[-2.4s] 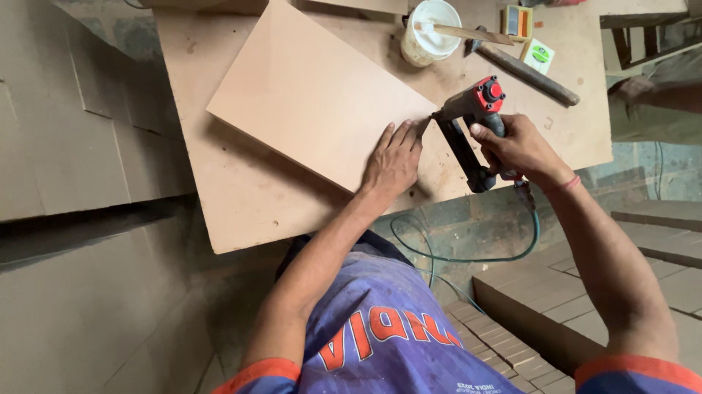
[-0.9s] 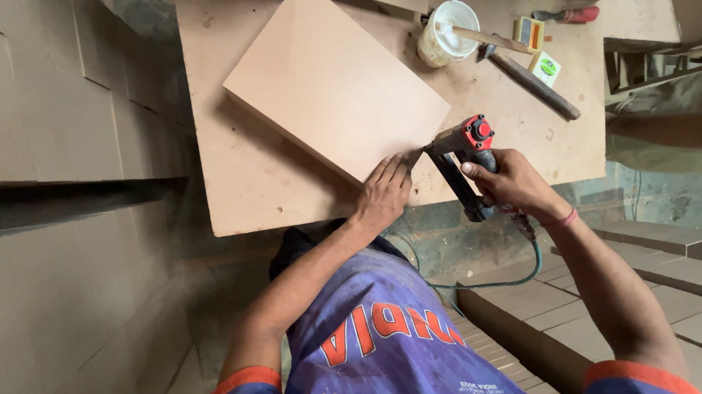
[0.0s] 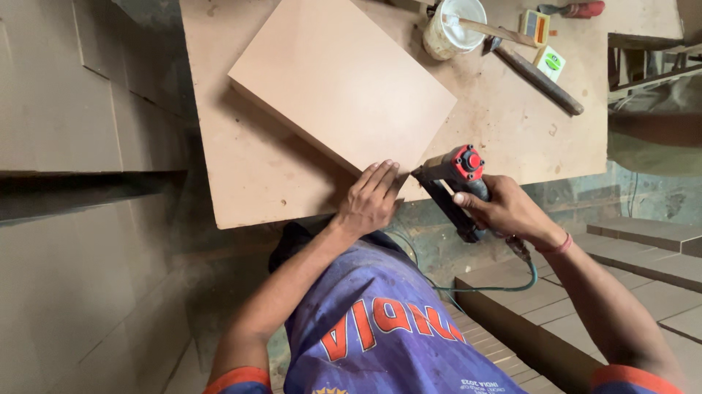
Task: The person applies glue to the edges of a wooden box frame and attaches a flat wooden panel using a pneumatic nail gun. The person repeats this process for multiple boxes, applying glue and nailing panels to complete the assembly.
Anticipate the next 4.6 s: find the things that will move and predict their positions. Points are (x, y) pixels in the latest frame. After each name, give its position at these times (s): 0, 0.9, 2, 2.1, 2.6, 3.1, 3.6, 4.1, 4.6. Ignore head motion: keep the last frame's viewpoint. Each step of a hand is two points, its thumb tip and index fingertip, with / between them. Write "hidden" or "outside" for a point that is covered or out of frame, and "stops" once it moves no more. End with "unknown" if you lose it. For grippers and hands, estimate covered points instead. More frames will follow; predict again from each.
red and black pneumatic nail gun: (458, 189) (472, 225) (451, 199) (445, 190) (491, 157) (475, 129) (457, 144) (439, 159) (420, 179)
shallow wooden box: (340, 88) (337, 85) (325, 71) (319, 79) (310, 117) (318, 122) (318, 126) (326, 125) (338, 120)
left hand: (395, 196)/(393, 178) (400, 182)/(408, 155) (304, 5)/outside (297, 12)/outside (326, 143)/(317, 100) (393, 157)/(398, 145) (389, 167)/(394, 152) (372, 184)/(376, 169) (357, 199)/(361, 184)
right hand: (456, 199)/(477, 211) (456, 234)/(469, 241) (405, 227)/(409, 207) (397, 216)/(403, 197) (454, 160)/(453, 178) (460, 144)/(468, 171) (454, 158)/(465, 182) (442, 169)/(456, 193) (430, 190)/(443, 207)

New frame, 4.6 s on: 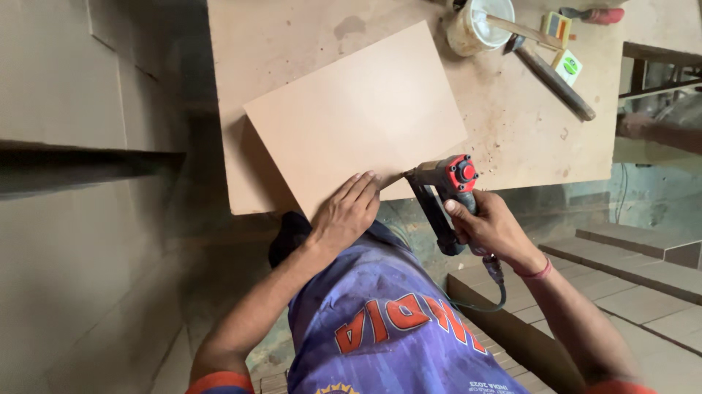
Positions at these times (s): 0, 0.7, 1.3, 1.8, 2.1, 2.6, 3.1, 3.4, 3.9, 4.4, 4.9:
red and black pneumatic nail gun: (448, 200) (429, 216) (399, 234) (395, 235) (440, 208) (476, 121) (479, 111) stops
shallow wooden box: (355, 120) (361, 125) (353, 126) (347, 129) (348, 125) (324, 114) (319, 118) (318, 115) (318, 108) (316, 107) (318, 100)
left hand: (369, 203)/(374, 187) (346, 227)/(349, 213) (323, 233)/(323, 223) (333, 248)/(318, 222) (327, 228)/(325, 217) (353, 181)/(344, 164) (232, 136)/(207, 117) (221, 128)/(183, 103) (220, 121)/(180, 99) (221, 129)/(182, 105) (221, 131)/(195, 108)
right hand: (447, 202)/(458, 219) (431, 224)/(447, 238) (398, 251)/(413, 252) (396, 249)/(412, 254) (438, 217)/(447, 234) (463, 136)/(485, 139) (420, 96)/(423, 73) (387, 71)/(392, 36) (392, 66)/(386, 44) (375, 32)/(372, 5) outside

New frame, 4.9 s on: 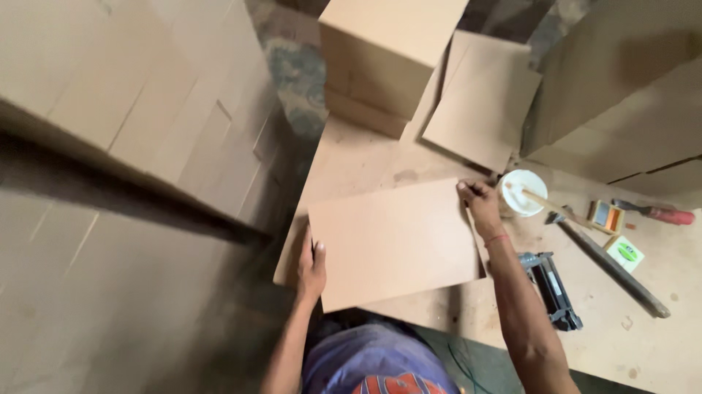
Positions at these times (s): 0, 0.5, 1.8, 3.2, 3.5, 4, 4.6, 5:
left hand: (321, 245)/(311, 226) (325, 240)/(313, 223) (337, 233)/(324, 220) (346, 243)/(321, 219) (347, 241)/(322, 219) (346, 237)/(329, 226) (348, 239)/(333, 232) (348, 241)/(335, 230)
right hand: (460, 187)/(458, 186) (464, 225)/(459, 218) (467, 252)/(465, 256) (479, 259)/(481, 260) (479, 263)/(475, 262) (482, 255)/(479, 262) (481, 255)/(480, 259) (481, 263)/(482, 259)

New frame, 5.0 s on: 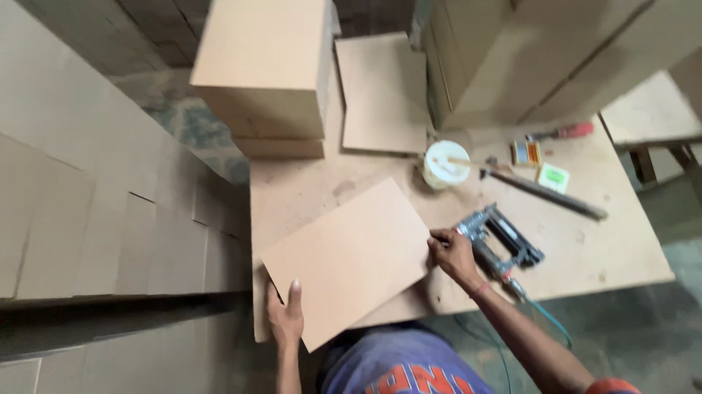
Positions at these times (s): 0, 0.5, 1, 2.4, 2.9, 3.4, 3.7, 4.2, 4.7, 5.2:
shallow wooden box: (349, 263) (356, 257) (357, 252) (358, 263) (362, 275) (349, 256) (356, 250) (362, 249) (347, 256) (348, 250)
wooden glue stick: (477, 165) (477, 165) (477, 165) (477, 165) (477, 165) (455, 156) (452, 148) (454, 170) (477, 172) (434, 194)
left hand: (297, 283)/(283, 275) (304, 279)/(290, 274) (297, 279)/(291, 273) (225, 268)/(239, 228) (280, 298)/(259, 258) (280, 269)/(257, 240) (293, 289)/(273, 271) (297, 288)/(284, 271) (282, 289)/(272, 274) (279, 280)/(270, 263)
right hand: (430, 240)/(431, 235) (440, 235)/(438, 241) (431, 218)/(421, 219) (436, 180)/(419, 175) (437, 198)/(433, 194) (470, 172)/(477, 159) (473, 170)/(476, 156) (472, 175)/(472, 173) (493, 174)/(489, 178) (450, 200)/(441, 189)

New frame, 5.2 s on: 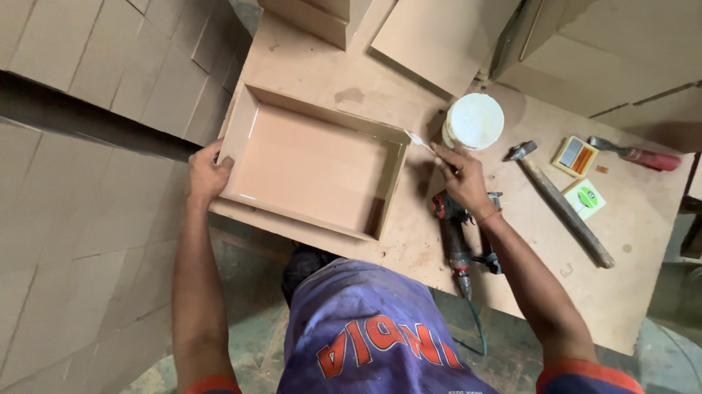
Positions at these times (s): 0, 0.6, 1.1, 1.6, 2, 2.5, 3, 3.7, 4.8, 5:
shallow wooden box: (314, 163) (314, 161) (308, 161) (315, 163) (318, 159) (311, 160) (296, 154) (296, 149) (287, 166) (285, 163)
wooden glue stick: (429, 148) (418, 168) (396, 242) (354, 255) (288, 235) (228, 218) (327, 257) (290, 259) (367, 229) (315, 241)
left hand: (230, 158)/(227, 138) (230, 155)/(229, 134) (227, 153)/(227, 134) (241, 162)/(233, 141) (244, 160)/(236, 137) (212, 135)/(236, 114) (253, 231)/(247, 215) (252, 215)/(262, 204) (287, 230)/(306, 215) (256, 200)/(266, 183)
right hand: (438, 161)/(434, 143) (445, 184)/(424, 161) (424, 258)/(404, 236) (353, 276)/(356, 259) (290, 271)/(295, 244) (234, 253)/(230, 222) (316, 276)/(324, 259) (298, 287)/(296, 259) (356, 243)/(369, 231) (308, 268)/(312, 240)

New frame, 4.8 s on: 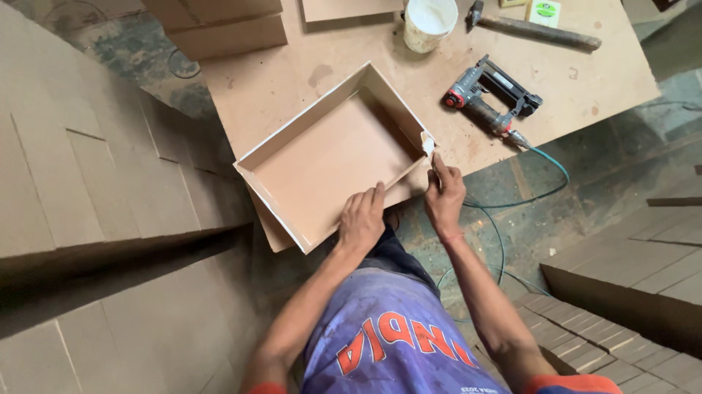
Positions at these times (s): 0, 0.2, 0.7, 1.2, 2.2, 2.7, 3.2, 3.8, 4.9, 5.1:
shallow wooden box: (333, 156) (337, 150) (345, 147) (335, 155) (349, 131) (359, 129) (359, 123) (360, 128) (349, 125) (359, 124)
wooden glue stick: (432, 156) (399, 197) (468, 7) outside (444, 161) (369, 221) (322, 250) (468, 11) outside outside
flat wooden panel: (351, 9) (351, 9) (351, 9) (351, 9) (351, 9) (351, 9) (351, 9) (351, 9) outside outside
left hand: (373, 207)/(379, 182) (336, 198)/(336, 177) (266, 228)/(262, 207) (323, 242)/(279, 233) (329, 220)/(308, 213) (332, 218)/(307, 205) (330, 221)/(307, 205) (339, 220)/(302, 204) (395, 169)/(372, 149) (365, 145)/(329, 120)
right hand: (432, 175)/(437, 155) (410, 224)/(399, 198) (479, 30)/(473, 29) (445, 9)/(445, 11) (449, 180)/(441, 164) (392, 223)/(384, 207) (355, 260)/(333, 241) (493, 26)/(479, 18) outside outside

